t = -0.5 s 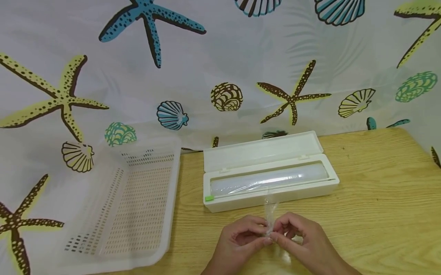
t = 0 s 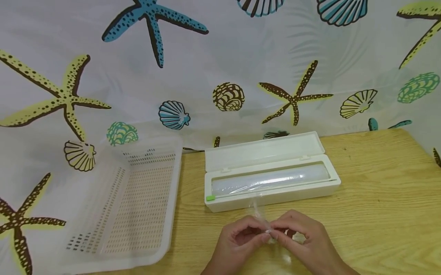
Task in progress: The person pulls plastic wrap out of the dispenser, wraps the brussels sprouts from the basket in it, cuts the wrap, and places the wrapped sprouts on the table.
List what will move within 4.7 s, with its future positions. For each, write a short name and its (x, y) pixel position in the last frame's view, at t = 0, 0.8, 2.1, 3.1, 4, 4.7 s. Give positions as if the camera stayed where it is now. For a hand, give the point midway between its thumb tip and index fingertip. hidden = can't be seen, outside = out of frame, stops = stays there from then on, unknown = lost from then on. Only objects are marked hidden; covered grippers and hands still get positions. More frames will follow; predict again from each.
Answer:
brussels sprout in plastic wrap: (269, 233) (266, 231) (265, 231) (265, 233) (265, 234) (260, 230)
left hand: (252, 224) (255, 222) (254, 223) (254, 224) (253, 225) (247, 216)

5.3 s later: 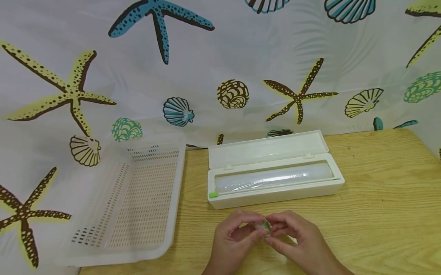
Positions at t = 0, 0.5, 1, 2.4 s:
brussels sprout in plastic wrap: (265, 227) (266, 229) (265, 230) (276, 227)
left hand: (248, 217) (250, 212) (251, 215) (240, 205)

